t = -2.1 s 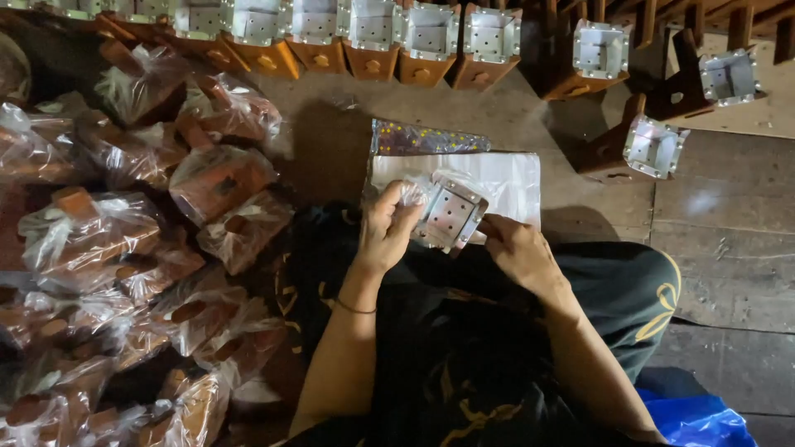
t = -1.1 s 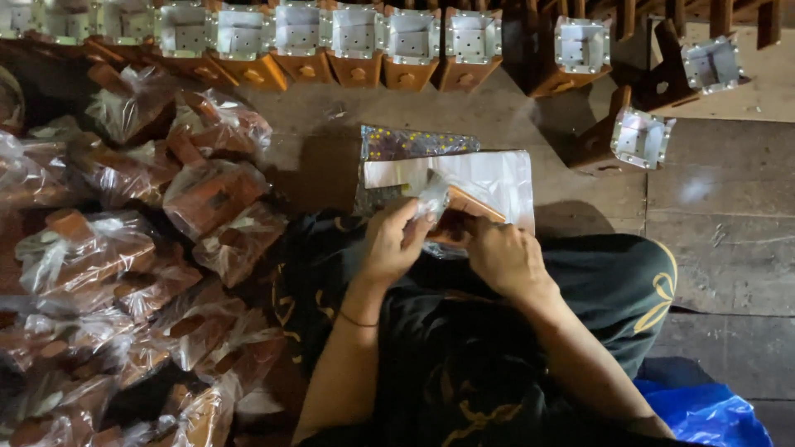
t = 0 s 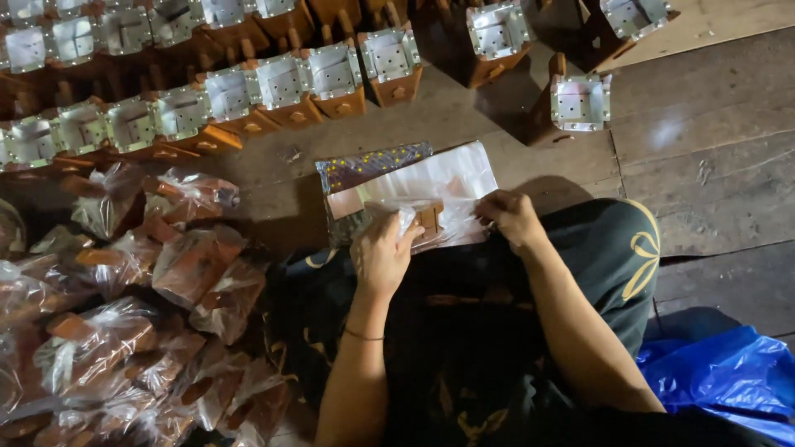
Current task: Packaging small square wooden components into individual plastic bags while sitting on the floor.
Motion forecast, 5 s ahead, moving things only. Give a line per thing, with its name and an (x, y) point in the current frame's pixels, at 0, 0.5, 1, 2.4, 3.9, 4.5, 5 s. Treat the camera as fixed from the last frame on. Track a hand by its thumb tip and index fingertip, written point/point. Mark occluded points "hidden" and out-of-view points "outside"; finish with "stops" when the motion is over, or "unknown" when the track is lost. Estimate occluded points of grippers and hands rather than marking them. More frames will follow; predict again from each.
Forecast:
square wooden holder with metal top: (429, 225) (429, 222) (423, 221) (414, 231) stops
clear plastic bag: (437, 223) (430, 220) (432, 217) (411, 226) stops
left hand: (421, 228)/(406, 217) (425, 230)/(410, 214) (420, 225)/(405, 211) (375, 204)/(366, 187) (397, 222)/(389, 198) (401, 226)/(394, 203) (390, 215)/(380, 198)
right hand: (479, 205)/(478, 206) (445, 203)/(456, 218) (484, 185)/(478, 200) (436, 190)/(433, 187) (386, 210)/(386, 217) (389, 208)/(396, 220) (406, 208)/(400, 204)

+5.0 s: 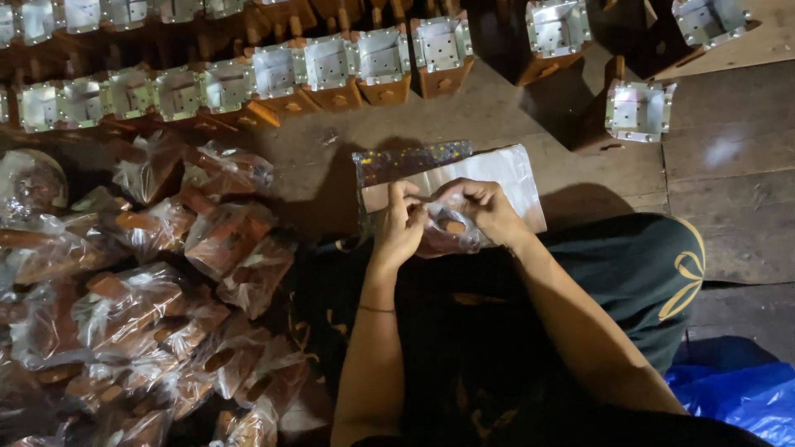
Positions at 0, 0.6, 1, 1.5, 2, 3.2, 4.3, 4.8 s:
left hand: (425, 208)/(416, 189) (420, 208)/(431, 186) (402, 208)/(405, 204) (389, 214)/(392, 215) (423, 195)/(426, 194) (420, 202)/(410, 179) (421, 208)/(423, 180) (429, 226)/(430, 221)
right hand: (443, 202)/(437, 198) (434, 228)/(426, 206) (459, 207)/(452, 199) (476, 214)/(480, 208) (454, 179)/(455, 180) (435, 205)/(432, 201) (462, 201)/(462, 191) (526, 177)/(522, 170)

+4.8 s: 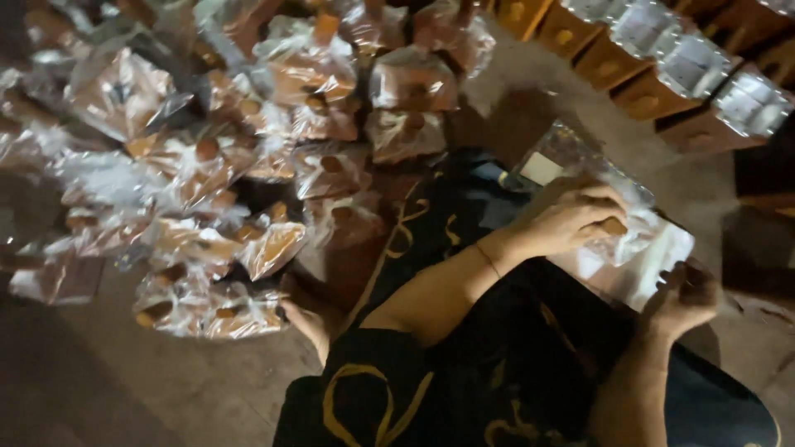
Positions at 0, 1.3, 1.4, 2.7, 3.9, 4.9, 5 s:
clear plastic bag: hidden (597, 228) (597, 228) (637, 257) (793, 360) (777, 361) (772, 337)
left hand: (611, 229)/(622, 226) (382, 181)/(346, 140) (447, 193)/(431, 147) (643, 269)/(694, 229) (578, 287)/(619, 241) (595, 317)/(611, 297) (613, 292)/(672, 197)
right hand: (683, 269)/(685, 261) (660, 281)/(664, 281) (663, 283)/(675, 273) (715, 271)/(713, 275) outside outside outside

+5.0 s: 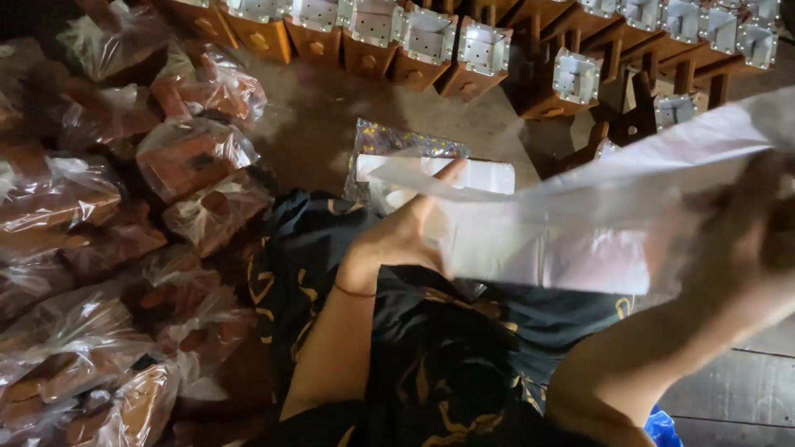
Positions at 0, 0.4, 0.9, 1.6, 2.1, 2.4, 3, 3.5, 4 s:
square wooden holder with metal top: (594, 151) (594, 151) (594, 151) (594, 151) (594, 151) (594, 151) (591, 174) (578, 178) (595, 195)
clear plastic bag: (584, 223) (555, 196) (470, 191) (446, 196) (457, 211) (463, 176) (451, 213) (465, 231) (459, 218)
left hand: (455, 275)/(458, 164) (468, 213)/(485, 178) (463, 189)/(454, 191) (401, 154)/(398, 149) (419, 182)/(429, 166) (424, 185)/(427, 179) (452, 191)/(437, 181) (457, 196)/(444, 192) (459, 191)/(447, 195)
right hand: (767, 151)/(728, 180) (686, 151)/(683, 161) (508, 185)/(513, 185) (549, 195)/(560, 187) (528, 194)/(502, 195) (505, 210)/(514, 202) (600, 196)/(624, 188) (580, 204)/(608, 161) (587, 226)/(609, 204)

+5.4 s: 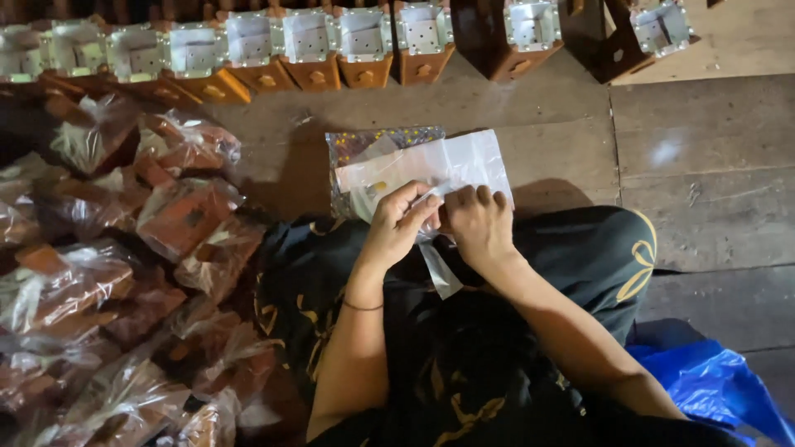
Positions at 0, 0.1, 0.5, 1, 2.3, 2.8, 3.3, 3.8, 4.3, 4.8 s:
square wooden holder with metal top: (445, 221) (454, 215) (472, 220) (496, 216) (474, 227) (470, 227) (473, 229) (465, 224) (456, 217) (471, 216)
clear plastic bag: (430, 223) (434, 222) (463, 223) (486, 215) (458, 222) (453, 225) (455, 225) (448, 221) (443, 215) (457, 214)
left hand: (438, 196)/(442, 207) (439, 201)/(439, 211) (436, 215)/(435, 225) (451, 212)/(433, 217) (459, 210)/(447, 175) (434, 208)/(420, 183) (439, 207)/(445, 171) (416, 209)/(428, 198) (405, 206)/(405, 199) (436, 185)/(442, 187)
right hand: (458, 207)/(457, 204) (454, 216)/(477, 206) (511, 220)/(523, 223) (557, 188)/(542, 183) (455, 189)/(444, 185) (455, 205)/(451, 201) (453, 202)/(467, 199) (467, 202)/(463, 196) (483, 209)/(485, 207) (468, 182)/(467, 177)

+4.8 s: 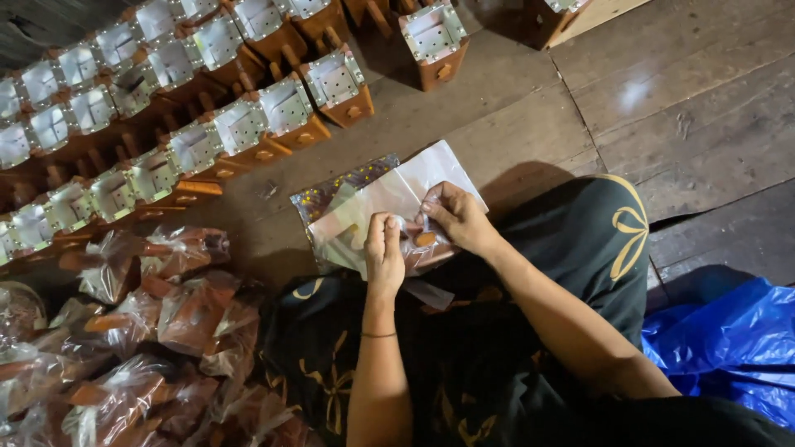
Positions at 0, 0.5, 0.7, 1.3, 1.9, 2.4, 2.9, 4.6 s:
left hand: (389, 222)/(398, 220) (408, 222)/(413, 215) (407, 228)/(399, 205) (392, 232)/(382, 212) (396, 228)/(397, 206) (395, 230)/(391, 218) (411, 239)/(413, 228) outside
right hand: (417, 210)/(417, 203) (410, 206)/(408, 206) (401, 216)/(398, 212) (410, 229)/(405, 227) (407, 220)/(413, 222) (428, 218)/(429, 211) (463, 169)/(468, 179) (427, 244)/(424, 217)

